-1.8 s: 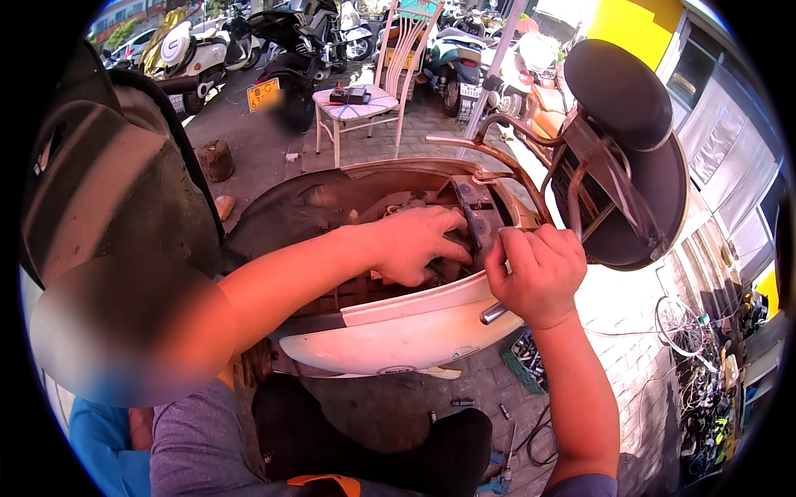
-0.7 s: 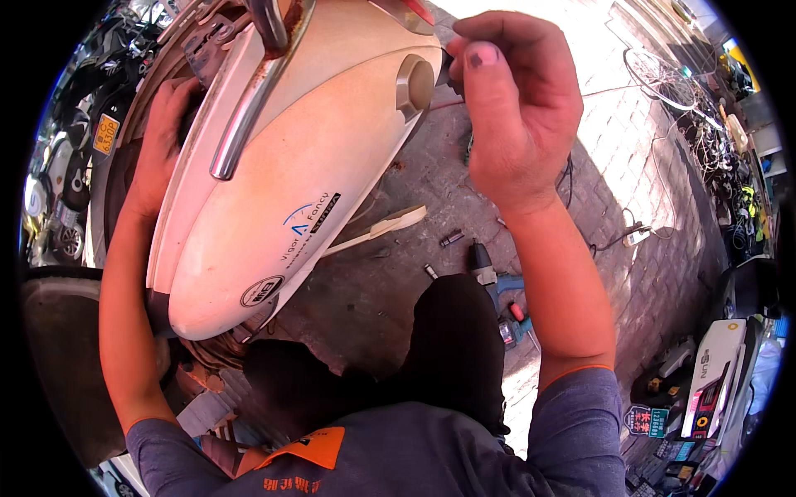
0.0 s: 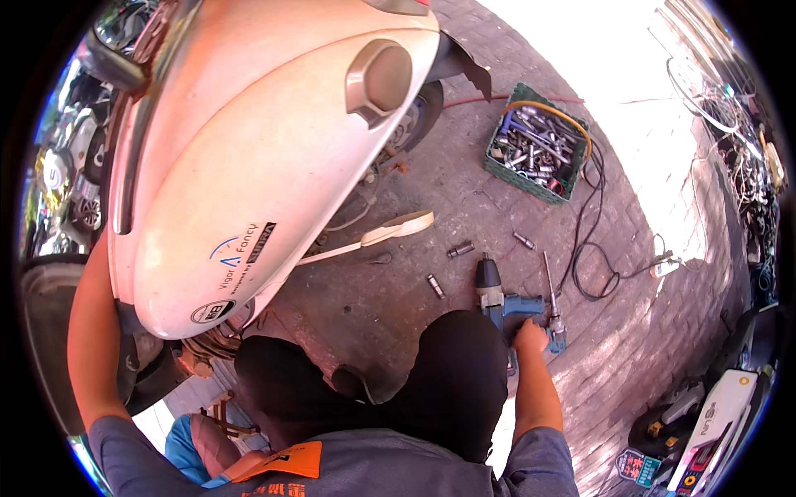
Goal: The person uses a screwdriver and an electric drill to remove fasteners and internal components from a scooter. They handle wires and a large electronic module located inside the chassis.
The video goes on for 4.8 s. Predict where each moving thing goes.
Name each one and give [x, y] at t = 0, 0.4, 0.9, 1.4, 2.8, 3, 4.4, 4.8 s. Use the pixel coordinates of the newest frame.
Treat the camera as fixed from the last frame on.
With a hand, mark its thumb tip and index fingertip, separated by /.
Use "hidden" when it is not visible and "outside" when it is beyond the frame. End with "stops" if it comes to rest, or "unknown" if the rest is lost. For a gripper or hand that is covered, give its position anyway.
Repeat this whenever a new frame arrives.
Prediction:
screwdriver with red and black handle: hidden hidden [676, 277] [50, 205] [101, 134] [109, 125] [529, 370] [513, 395]
left hand: [178, 134]/[166, 92] [202, 146]/[179, 85] [216, 160]/[183, 82] [220, 155]/[193, 77] [211, 155]/[183, 88] [208, 151]/[184, 86] [199, 126]/[192, 86] [172, 123]/[172, 95]
right hand: [519, 335]/[529, 326] [521, 311]/[527, 309] [686, 360]/[688, 326] unknown

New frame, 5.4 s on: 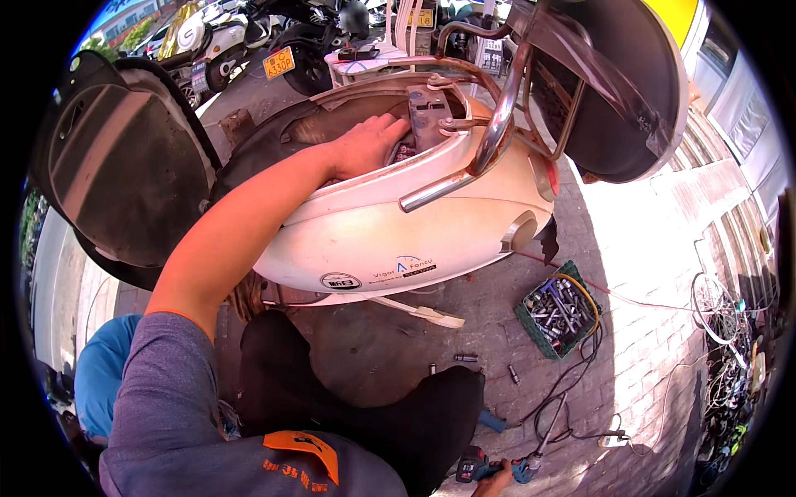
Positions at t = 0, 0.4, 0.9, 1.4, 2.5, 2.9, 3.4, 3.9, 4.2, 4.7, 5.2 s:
teal cordless drill with long socket extension: [520, 468] [643, 418] [637, 18] outside outside outside [457, 1] outside [477, 3] [465, 6] [492, 1]
finned metal controller module with yellow label: [404, 150] [362, 150] stops
left hand: [396, 167]/[404, 131] [407, 121]/[419, 100] [432, 120]/[449, 110] [425, 124]/[431, 114] [426, 131]/[434, 118] [430, 136]/[436, 125] [430, 136]/[429, 129] [422, 122]/[422, 116] [427, 130]/[428, 124] [430, 134]/[433, 126] [422, 120]/[420, 109]
right hand: [508, 458]/[505, 461] [648, 415]/[639, 418] [548, 25]/outside outside [450, 2]/outside outside outside outside [445, 4]/outside [446, 3]/outside outside

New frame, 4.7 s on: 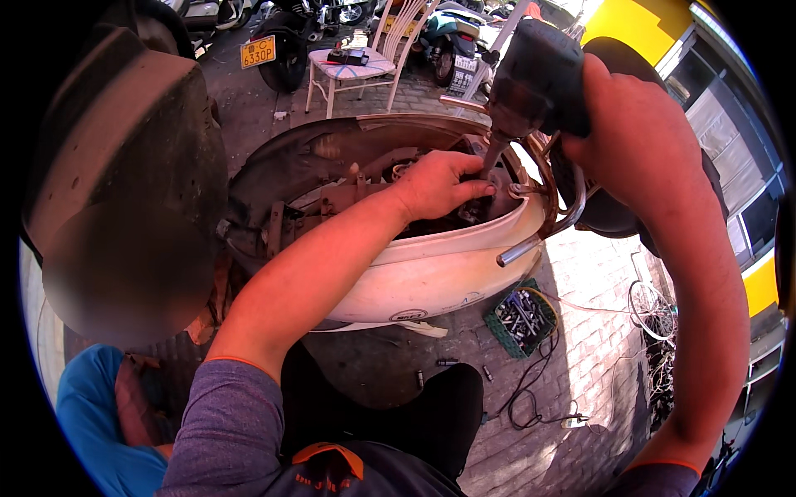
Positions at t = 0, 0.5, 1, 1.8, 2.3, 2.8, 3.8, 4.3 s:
teal cordless drill with long socket extension: [537, 82] [561, 88] [562, 85] [600, 131] [602, 137] [605, 132] [595, 121] [571, 107]
left hand: [489, 191]/[486, 180] [498, 185]/[494, 171] [497, 185]/[496, 174] [496, 186]/[493, 175] [503, 197]/[501, 190] [502, 198]/[500, 192] [503, 185]/[499, 172] [499, 187]/[493, 181]
right hand: [586, 130]/[594, 90] [599, 134]/[610, 82] [602, 132]/[615, 81] [602, 184]/[635, 142] [613, 192]/[635, 128] [616, 186]/[639, 129] [618, 181]/[631, 122] [598, 158]/[620, 112]

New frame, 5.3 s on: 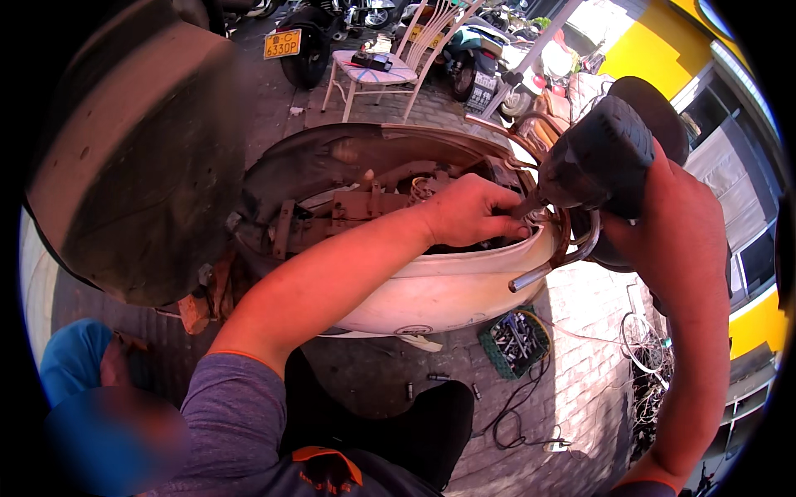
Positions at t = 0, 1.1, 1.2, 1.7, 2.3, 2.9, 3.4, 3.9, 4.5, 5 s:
teal cordless drill with long socket extension: [595, 162] [604, 172] [611, 176] [614, 261] [574, 381] [530, 390] [513, 408] [515, 398] hidden hidden
left hand: [521, 236]/[510, 222] [523, 239]/[515, 221] [524, 239]/[517, 220] [515, 248]/[516, 230] [565, 387]/[563, 377] [531, 367]/[529, 354] [494, 369]/[489, 368] [445, 374]/[439, 376] [386, 381]/[382, 384] [378, 381]/[375, 384]
right hand: [620, 212]/[635, 146] [623, 226]/[637, 153] [623, 231]/[640, 160] [605, 290]/[639, 258] [552, 418]/[554, 416] [518, 435]/[516, 437] [512, 442]/[509, 444] [512, 446]/[498, 453] [503, 433]/[491, 437] [499, 436]/[489, 438]

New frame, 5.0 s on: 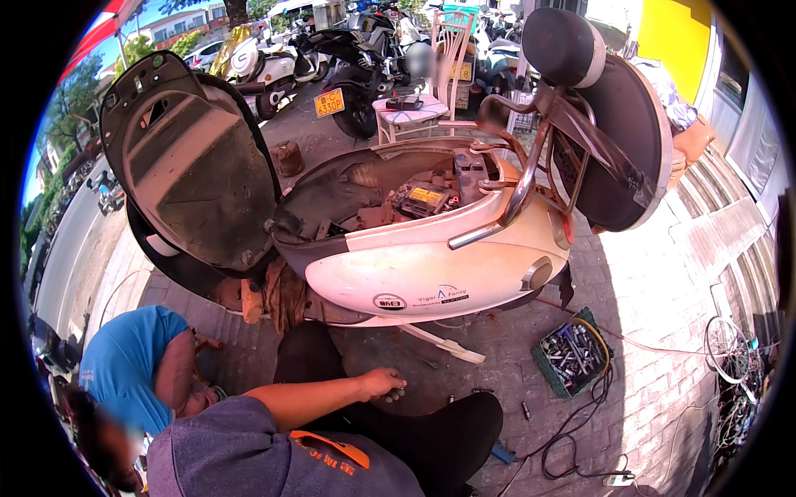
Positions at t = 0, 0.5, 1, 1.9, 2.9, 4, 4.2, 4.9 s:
finned metal controller module with yellow label: [424, 200] [424, 200] [445, 205] [451, 213] [440, 214] [445, 202] [445, 201] [436, 213]
left hand: [407, 382]/[406, 386] [438, 396]/[436, 395] [450, 212]/[460, 190] [447, 240]/[472, 200] [436, 238]/[450, 194] [443, 233]/[460, 187] [442, 233]/[459, 187] [426, 225]/[459, 193]
right hand: [534, 458]/[526, 459] [531, 466]/[526, 468] [536, 472]/[536, 475] [535, 411]/[540, 409] [458, 238]/[452, 223] [478, 208]/[478, 192] [479, 223]/[480, 200] [475, 215]/[475, 202]

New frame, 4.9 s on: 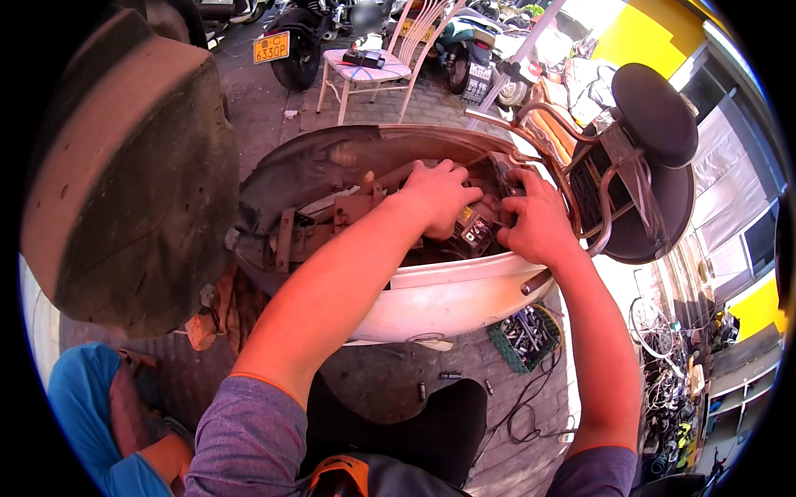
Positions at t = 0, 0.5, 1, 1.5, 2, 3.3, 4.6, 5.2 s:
finned metal controller module with yellow label: [470, 229] [472, 223] [475, 224] [468, 220] [433, 236] [433, 236] [394, 244] [411, 232]
left hand: [437, 232]/[474, 196] [437, 231]/[466, 193] [441, 233]/[470, 194] [420, 229]/[461, 187] [423, 189]/[405, 177] [439, 218]/[408, 184] [347, 247]/[389, 223] [341, 224]/[340, 185]
right hand: [506, 232]/[503, 215] [497, 233]/[496, 208] [496, 229]/[493, 211] [495, 227]/[500, 220] [498, 222]/[495, 209] [488, 219]/[487, 201] stops

